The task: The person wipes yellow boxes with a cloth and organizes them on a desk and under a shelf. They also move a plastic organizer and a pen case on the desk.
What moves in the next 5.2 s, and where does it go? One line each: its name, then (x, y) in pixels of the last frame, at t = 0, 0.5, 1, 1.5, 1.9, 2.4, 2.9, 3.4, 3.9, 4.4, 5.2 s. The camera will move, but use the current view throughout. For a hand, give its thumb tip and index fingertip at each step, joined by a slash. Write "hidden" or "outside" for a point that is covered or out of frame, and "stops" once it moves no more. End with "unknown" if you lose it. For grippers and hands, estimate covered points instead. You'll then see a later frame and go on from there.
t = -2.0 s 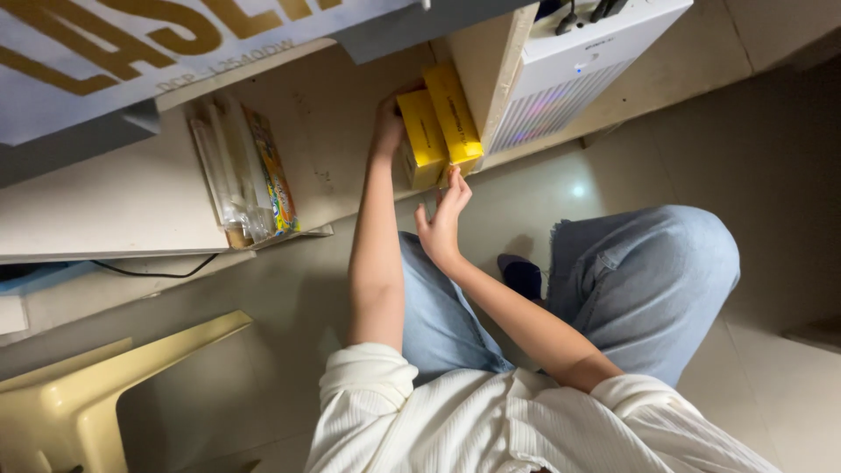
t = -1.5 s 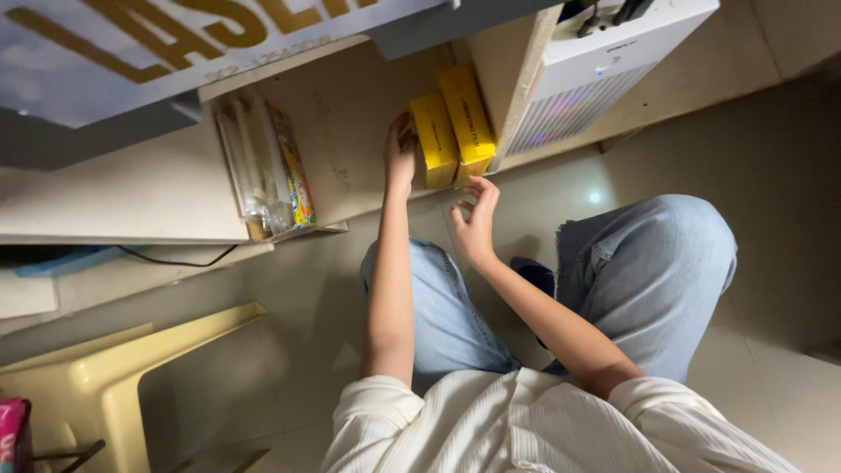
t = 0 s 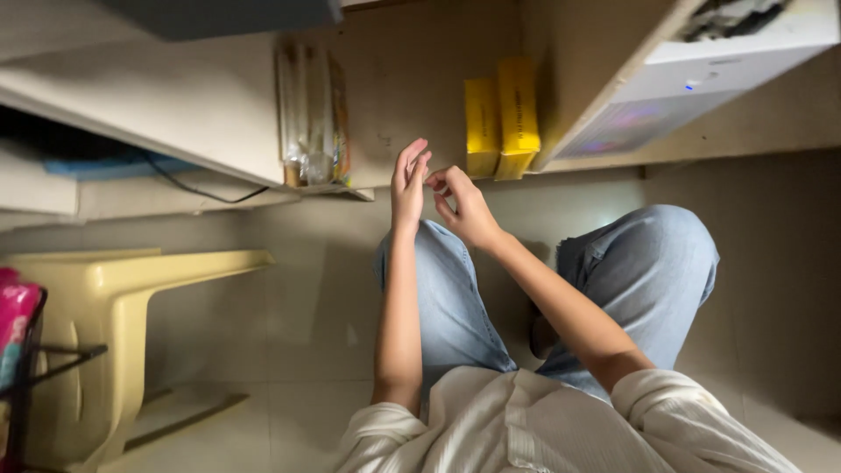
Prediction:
cardboard tray of plastic-wrapped rolls: (313, 116) (313, 116) (319, 114) (384, 116) (426, 116) (419, 113) (422, 114) (422, 119) (417, 153) stops
left hand: (420, 157)/(420, 141) (346, 186)/(333, 180) (325, 167)/(302, 168) (378, 186)/(367, 178) (415, 190)/(408, 178) (409, 186)/(394, 169) (411, 200)/(399, 174) (384, 196)/(364, 167) (438, 171)/(382, 65) unknown
right hand: (438, 197)/(433, 178) (372, 197)/(368, 186) (341, 178)/(335, 161) (397, 193)/(398, 182) (445, 190)/(439, 182) (431, 195)/(437, 184) (416, 196)/(416, 185) (396, 203)/(379, 179) (448, 186)/(425, 78) unknown

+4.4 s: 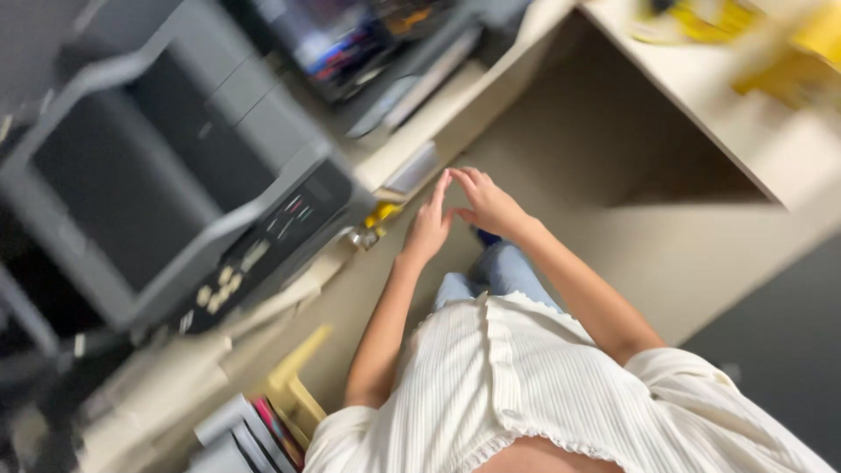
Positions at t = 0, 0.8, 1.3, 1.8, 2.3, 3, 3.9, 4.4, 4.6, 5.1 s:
large yellow laminating film box: (808, 59) (808, 59) (808, 59) (820, 87) (823, 65) outside (834, 54) (804, 68) (803, 65) (829, 50)
left hand: (450, 211)/(443, 170) outside outside outside outside outside outside outside outside outside
right hand: (456, 215)/(451, 169) outside outside outside outside outside outside outside outside outside

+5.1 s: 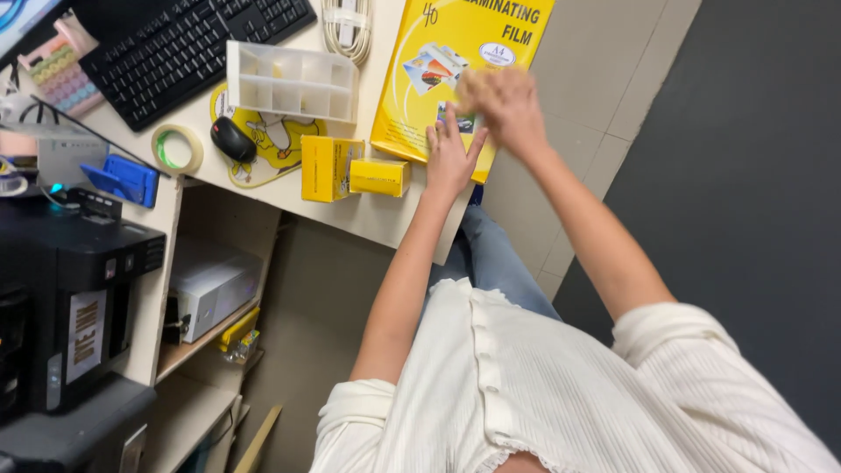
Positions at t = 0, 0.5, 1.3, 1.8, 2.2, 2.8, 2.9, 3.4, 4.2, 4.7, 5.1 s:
large yellow laminating film box: (457, 79) (461, 73) (461, 62) (460, 67) (464, 52) outside outside (426, 91) (407, 96) (401, 82) (416, 55)
beige cloth: (481, 89) (474, 138) outside outside outside outside outside (429, 93) (433, 101) (350, 67) (336, 64)
left hand: (485, 132)/(445, 102) (446, 120)/(424, 100) (442, 19)/(405, 3) (430, 23)/(399, 34) (417, 15)/(398, 23) outside outside (325, 85)/(314, 62) (322, 147)/(306, 95) (387, 81)/(296, 106) (413, 90)/(317, 102)
right hand: (488, 112)/(477, 87) (456, 162)/(451, 131) (513, 2)/outside (529, 5)/outside outside outside outside (439, 103)/(393, 82) (468, 118)/(414, 104) (326, 68)/(337, 80) (347, 50)/(338, 65)

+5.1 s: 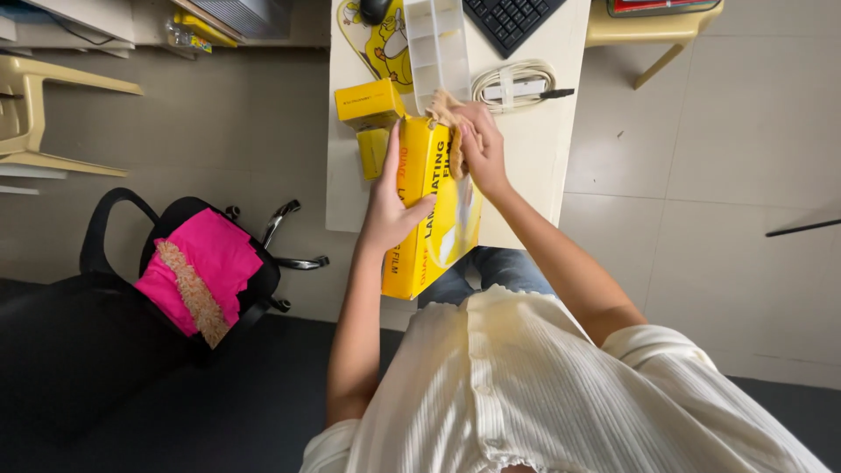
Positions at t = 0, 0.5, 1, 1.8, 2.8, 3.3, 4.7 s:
large yellow laminating film box: (432, 206) (439, 189) (430, 186) (429, 193) (455, 230) (472, 183) (505, 221)
beige cloth: (449, 116) (462, 130) (478, 168) (476, 211) (503, 156) (523, 154) (523, 154)
left hand: (431, 196)/(396, 124) (447, 159)/(412, 101) (425, 215)/(400, 165) (432, 226)/(420, 182) (446, 276)/(445, 233) (490, 219)/(472, 181) (454, 121)/(478, 121)
right hand: (460, 124)/(450, 117) (459, 156)/(471, 129) (470, 179)/(481, 162) (472, 226)/(477, 213) (521, 141)/(505, 132) (507, 207)/(507, 172) (511, 289)/(549, 283)

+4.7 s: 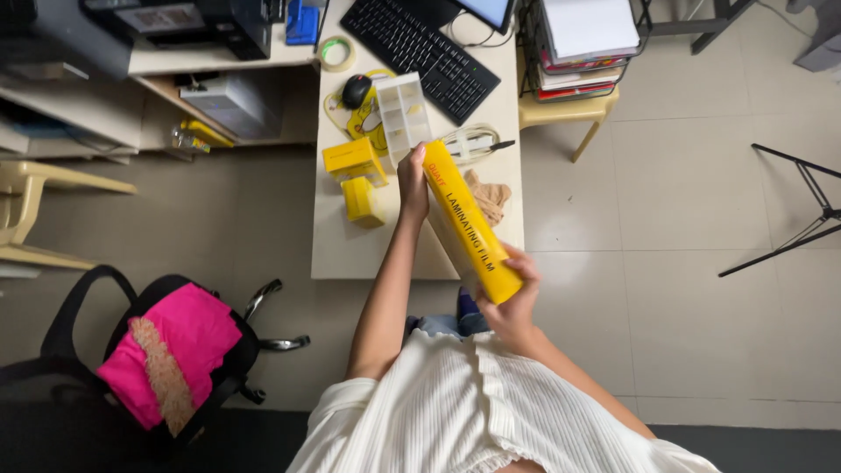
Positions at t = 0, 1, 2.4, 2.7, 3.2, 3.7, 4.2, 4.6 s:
large yellow laminating film box: (468, 223) (171, 346) outside outside (8, 116) (86, 116) (108, 122) (117, 121)
left hand: (419, 150)/(438, 153) (84, 338)/(91, 313) outside outside outside (64, 117)/(68, 112) (83, 122)/(85, 116) (89, 118)/(96, 112)
right hand: (481, 282)/(510, 263) (207, 357)/(212, 318) outside outside (13, 113)/(22, 95) (94, 119)/(105, 103) (123, 123)/(127, 108) (129, 118)/(133, 102)

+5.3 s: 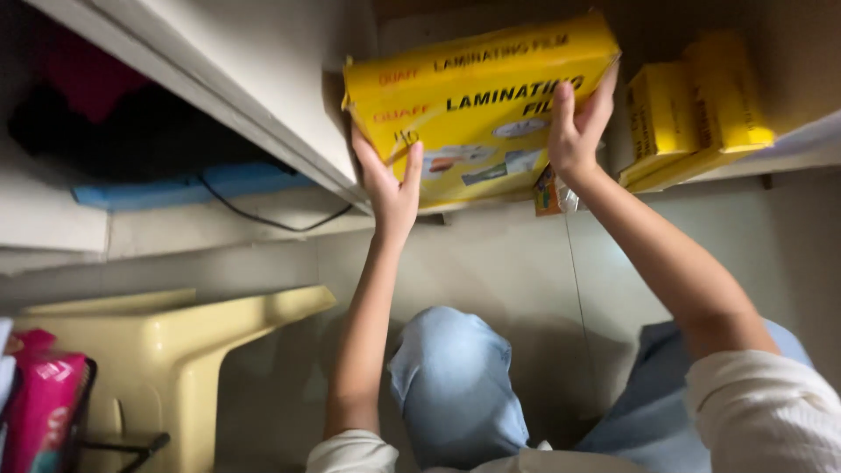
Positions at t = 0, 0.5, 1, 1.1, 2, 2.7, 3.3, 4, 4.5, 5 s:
large yellow laminating film box: (480, 118) (456, 146) (448, 152) (451, 149) (461, 148) (452, 102) (462, 98) (458, 67) outside outside
left hand: (414, 145)/(359, 115) (421, 160)/(354, 131) (417, 162)/(353, 134) (417, 163)/(356, 140) (420, 159)/(380, 135) (417, 145)/(408, 148) (423, 138)/(410, 149) (416, 104)/(363, 91) (411, 14)/(354, 11) (445, 44)/(388, 20)
right hand: (562, 85)/(603, 45) (513, 130)/(560, 96) (486, 140)/(549, 105) (487, 145)/(559, 111) (506, 144)/(543, 108) (517, 126)/(543, 88) (520, 126)/(525, 119) (519, 82)/(531, 70) (517, 15)/outside outside

